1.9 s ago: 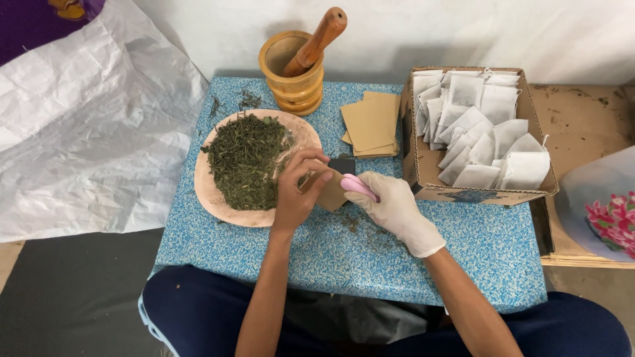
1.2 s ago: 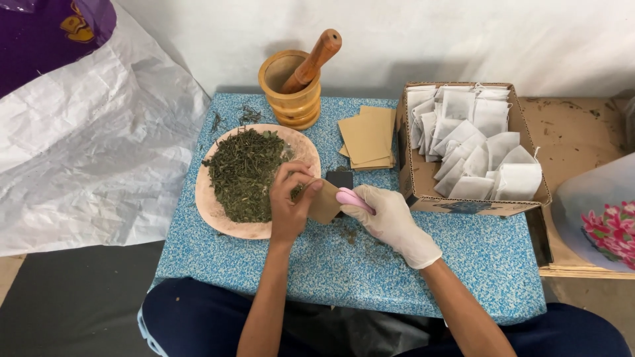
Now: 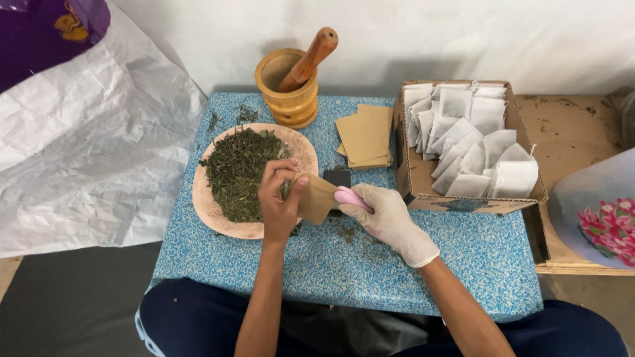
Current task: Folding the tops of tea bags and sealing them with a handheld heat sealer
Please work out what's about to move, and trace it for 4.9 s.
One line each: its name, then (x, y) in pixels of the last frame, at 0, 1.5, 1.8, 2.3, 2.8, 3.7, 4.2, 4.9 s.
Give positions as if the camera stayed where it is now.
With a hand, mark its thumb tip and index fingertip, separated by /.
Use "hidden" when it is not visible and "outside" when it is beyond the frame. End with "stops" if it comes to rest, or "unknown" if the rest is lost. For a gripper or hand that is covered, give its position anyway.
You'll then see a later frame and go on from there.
brown paper tea pouch: (316, 199) (342, 203) (339, 205) (335, 205) (331, 208) (337, 201) stops
pink handheld heat sealer: (351, 198) (382, 188) (377, 189) (372, 191) (371, 190) (361, 192) (353, 195) (353, 196)
left hand: (308, 172)/(305, 184) (325, 183)/(326, 187) (325, 184)/(326, 192) (330, 186)/(331, 196) (323, 181)/(326, 196) (336, 188)/(333, 193) stops
right hand: (340, 205)/(348, 201) (363, 191)/(367, 187) (360, 192)/(363, 187) (354, 195)/(356, 187) (350, 202)/(361, 176) (340, 203)/(348, 177) (331, 215)/(346, 174) (335, 211)/(344, 183)

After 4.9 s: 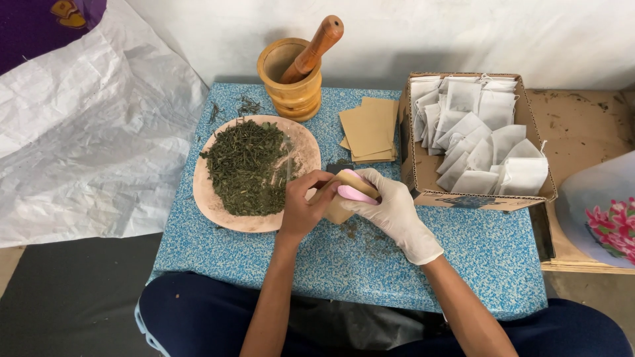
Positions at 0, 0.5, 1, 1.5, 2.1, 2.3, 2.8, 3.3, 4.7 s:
left hand: (339, 180)/(339, 183) (341, 181)/(341, 181) (344, 183)/(344, 187) (343, 181)/(342, 191) (343, 180)/(341, 191) (338, 177)/(345, 187) (336, 177)/(345, 181) (335, 174)/(344, 180) (328, 175)/(332, 184)
right hand: (338, 203)/(348, 175) (342, 198)/(350, 180) (343, 196)/(350, 181) (346, 194)/(353, 183) (346, 194)/(353, 186) (345, 193)/(352, 184) (342, 194)/(348, 186) (342, 194)/(349, 186) (343, 200)/(349, 190)

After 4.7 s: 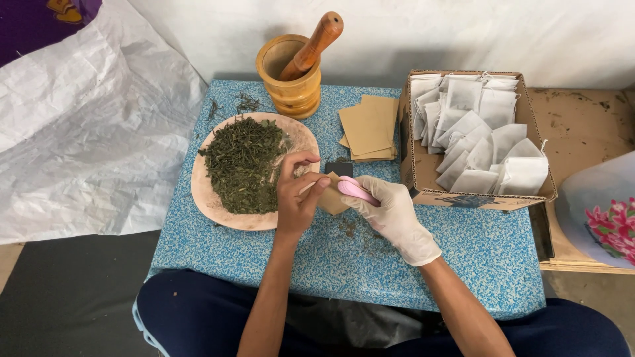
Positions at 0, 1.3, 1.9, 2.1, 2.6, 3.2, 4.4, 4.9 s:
brown paper tea pouch: (332, 193) (328, 190) (328, 186) (327, 186) (325, 185) (322, 185) (311, 180) (338, 189)
left hand: (326, 173)/(330, 183) (320, 172)/(323, 181) (319, 170)/(321, 179) (317, 170)/(321, 181) (313, 169)/(317, 180) (311, 169)/(313, 179) (290, 166)/(298, 178) (326, 171)/(332, 179)
right hand: (341, 199)/(347, 189) (339, 202)/(346, 192) (340, 201)/(348, 189) (340, 201)/(347, 190) (342, 201)/(348, 189) (342, 200)/(348, 190) (342, 205)/(352, 182) (337, 204)/(349, 169)

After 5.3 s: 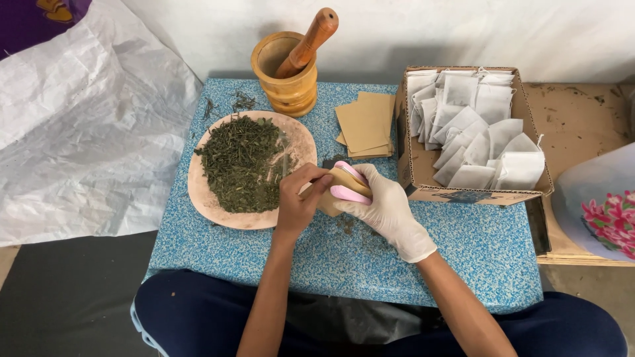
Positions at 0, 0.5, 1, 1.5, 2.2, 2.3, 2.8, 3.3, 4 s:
right hand: (330, 207)/(346, 170) (336, 204)/(348, 158) (336, 197)/(344, 169) (338, 195)/(344, 177) (340, 196)/(346, 184) stops

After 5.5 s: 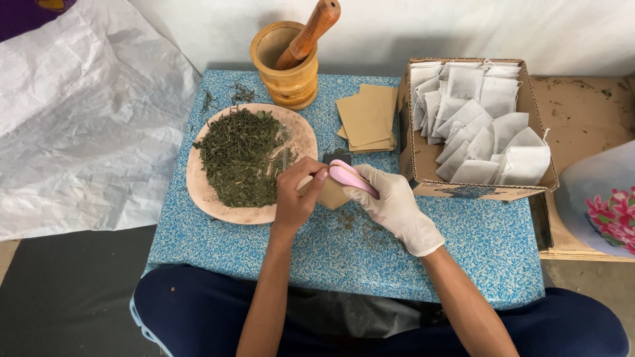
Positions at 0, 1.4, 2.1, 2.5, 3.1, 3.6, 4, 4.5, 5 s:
brown paper tea pouch: (332, 186) (327, 186) (325, 186) (324, 187) (321, 185) (317, 184) (314, 182) (307, 179) (305, 177)
left hand: (325, 167)/(334, 174) (320, 166)/(323, 170) (317, 167)/(320, 171) (315, 165)/(318, 171) (312, 164)/(314, 170) (308, 162)/(309, 170) (303, 160)/(305, 169) (294, 157)/(297, 166) (291, 156)/(293, 165)

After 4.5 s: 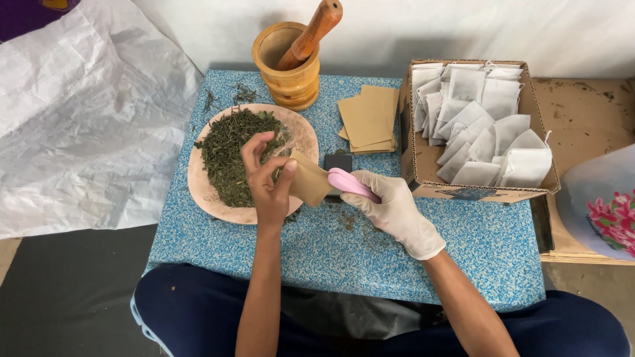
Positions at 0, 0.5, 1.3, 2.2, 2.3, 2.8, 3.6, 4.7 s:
brown paper tea pouch: (309, 179) (306, 177) (293, 174) (337, 215) (340, 215) (334, 202) (328, 190) (339, 199)
pink handheld heat sealer: (350, 183) (352, 184) (362, 175) (369, 180) (367, 181) (372, 175) (369, 168) (362, 178)
left hand: (296, 157)/(298, 166) (293, 157)/(294, 165) (271, 159)/(282, 166) (327, 182)/(345, 183) (330, 181)/(342, 177) (328, 175)/(330, 178) (323, 167)/(321, 170) (341, 188)/(342, 181)
right hand: (341, 196)/(344, 182) (342, 196)/(345, 182) (355, 193)/(352, 176) (350, 196)/(358, 184) (348, 195)/(358, 185) (352, 188)/(359, 173) (345, 190)/(360, 155) (344, 193)/(353, 177)

